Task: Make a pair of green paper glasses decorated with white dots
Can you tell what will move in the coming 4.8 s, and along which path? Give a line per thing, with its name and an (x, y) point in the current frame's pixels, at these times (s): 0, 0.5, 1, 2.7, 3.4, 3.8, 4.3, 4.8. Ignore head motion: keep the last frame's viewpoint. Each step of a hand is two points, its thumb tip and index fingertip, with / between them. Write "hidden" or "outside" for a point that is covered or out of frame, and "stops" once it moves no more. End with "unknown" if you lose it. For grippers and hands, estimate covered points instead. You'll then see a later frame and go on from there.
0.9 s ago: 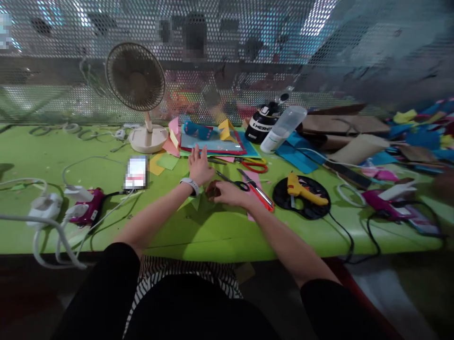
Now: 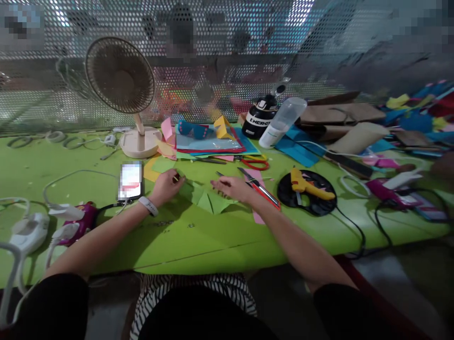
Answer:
green paper glasses: (206, 198) (201, 191) (197, 171) (201, 202) (197, 200) (199, 203) stops
left hand: (185, 178)/(181, 183) (175, 176)/(166, 176) (183, 195)/(175, 180) (187, 208)/(193, 196) (195, 210)/(197, 209) (192, 207)/(199, 207) (194, 214)/(200, 211) (194, 214)/(200, 209)
right hand: (210, 182)/(215, 192) (215, 189)/(212, 188) (220, 182)/(214, 177) (221, 201)/(212, 198) (209, 209)/(205, 208) (211, 202)/(203, 204) (206, 202)/(207, 203) (206, 198)/(209, 201)

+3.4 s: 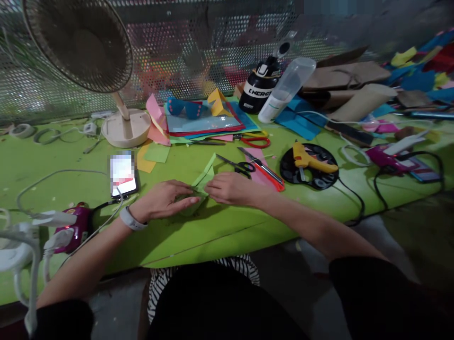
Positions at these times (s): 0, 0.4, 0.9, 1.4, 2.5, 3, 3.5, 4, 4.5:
left hand: (198, 201)/(199, 198) (194, 198)/(201, 196) (196, 204)/(202, 200) (196, 204)/(201, 198) (202, 205)/(205, 191) stops
right hand: (211, 196)/(206, 195) (212, 189)/(204, 192) (207, 189)/(208, 190) (206, 185)/(209, 187) (210, 183)/(213, 186) (209, 184)/(213, 186) (208, 181)/(215, 181) stops

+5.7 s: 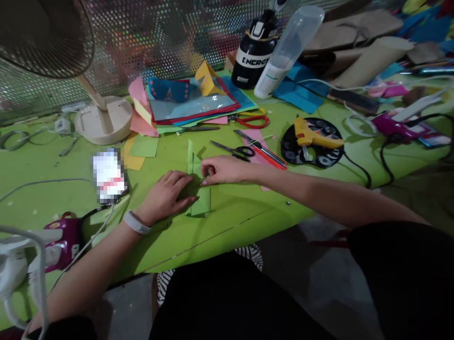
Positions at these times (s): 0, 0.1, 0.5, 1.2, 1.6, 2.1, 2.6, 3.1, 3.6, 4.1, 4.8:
left hand: (196, 198)/(195, 180) (196, 198)/(193, 181) (197, 198)/(191, 186) (195, 198)/(197, 186) (195, 197)/(198, 186) (195, 198)/(198, 187) (200, 182)/(189, 180) (194, 186)/(191, 177) (188, 188)/(193, 176) (205, 198)/(203, 180) (200, 201)/(204, 192)
right hand: (202, 185)/(205, 178) (202, 184)/(205, 179) (200, 180)/(205, 178) (205, 180)/(209, 175) (203, 184)/(212, 180) (202, 186)/(213, 179) (203, 187)/(213, 181) (202, 187)/(215, 181) (203, 177)/(210, 173) (207, 184)/(210, 172) (211, 184)/(211, 183)

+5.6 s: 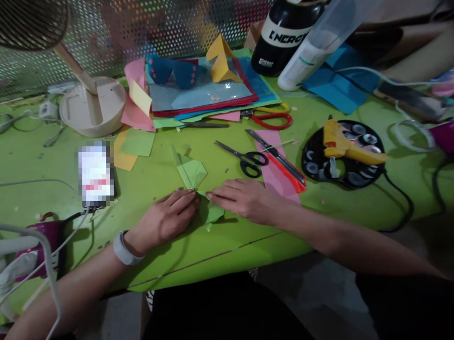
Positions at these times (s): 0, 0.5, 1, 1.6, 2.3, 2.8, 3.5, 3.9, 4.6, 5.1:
left hand: (193, 212)/(200, 205) (196, 210)/(204, 192) (196, 210)/(203, 190) (196, 210)/(205, 191) (198, 210)/(207, 190) (200, 213)/(204, 191) (201, 212)/(203, 191) (201, 213)/(203, 191) (202, 213)/(203, 190) (207, 187)/(194, 186)
right hand: (222, 197)/(209, 197) (221, 192)/(210, 192) (215, 192)/(210, 190) (221, 191)/(207, 192) (221, 195)/(212, 197) (218, 192)/(216, 193) (208, 189)/(217, 193) (206, 194)/(217, 195) (214, 191)/(229, 193) (208, 194)/(222, 195)

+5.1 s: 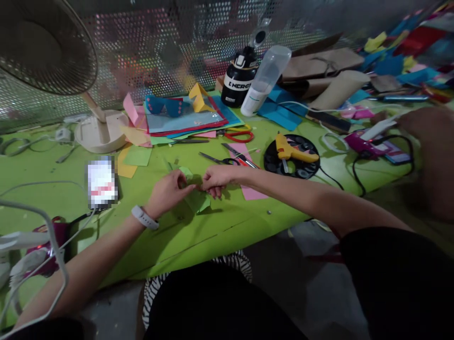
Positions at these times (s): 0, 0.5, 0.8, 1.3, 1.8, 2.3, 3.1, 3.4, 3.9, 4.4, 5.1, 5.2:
green paper glasses: (192, 190) (192, 190) (192, 189) (190, 190) (184, 188) (177, 178) (193, 174) (193, 183) (178, 168) (181, 157) (202, 154) (195, 151)
left hand: (196, 185)/(185, 186) (200, 191)/(187, 195) (199, 192)/(187, 195) (186, 192)/(176, 197) (173, 176)/(166, 174) (164, 164)/(166, 166) (170, 172)/(172, 171) (177, 187)/(180, 181) (166, 177)/(172, 164) (163, 155)/(161, 155) (172, 150)/(176, 156) (171, 155)/(175, 160)
right hand: (198, 194)/(209, 193) (195, 196)/(208, 192) (195, 195)/(208, 193) (195, 196)/(209, 193) (190, 178)/(193, 178) (183, 156)/(193, 158) (205, 142)/(200, 149) (193, 157)/(189, 160) (195, 165)/(186, 153) (207, 156)/(198, 156) (208, 150)/(202, 140) (209, 148)/(203, 139)

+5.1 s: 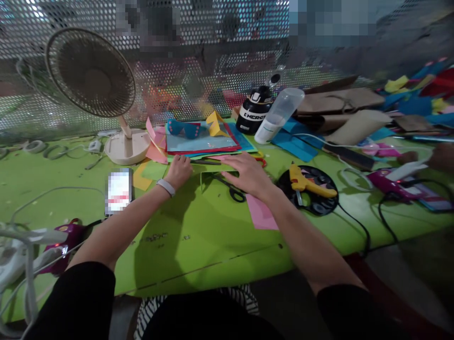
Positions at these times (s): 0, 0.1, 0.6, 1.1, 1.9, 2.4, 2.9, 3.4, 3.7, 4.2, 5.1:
black-handled scissors: (236, 192) (236, 192) (236, 192) (236, 192) (233, 186) (235, 192) (208, 184) (199, 184) (200, 193) (201, 199) (202, 199)
pale yellow paper strip: hidden hidden hidden (207, 217) (193, 205) (191, 203) (186, 208) (182, 207) (176, 203) (173, 210) (172, 212)
left hand: (188, 168)/(191, 173) (187, 172)/(190, 177) (194, 189)/(196, 180) (209, 205)/(209, 201) (200, 199)/(197, 204) (198, 200)/(196, 201) (197, 204)/(195, 205) (192, 202)/(191, 204) (186, 194)/(185, 198) (185, 195)/(187, 191) (185, 196)/(187, 193)
right hand: (222, 172)/(218, 162) (224, 171)/(218, 161) (194, 203)/(196, 203) (202, 195)/(204, 197) (241, 195)/(242, 189) (244, 204)/(246, 198) (205, 194)/(215, 178) (201, 199)/(208, 191) (202, 209)/(211, 209) (202, 216)/(211, 213) (202, 213)/(213, 212)

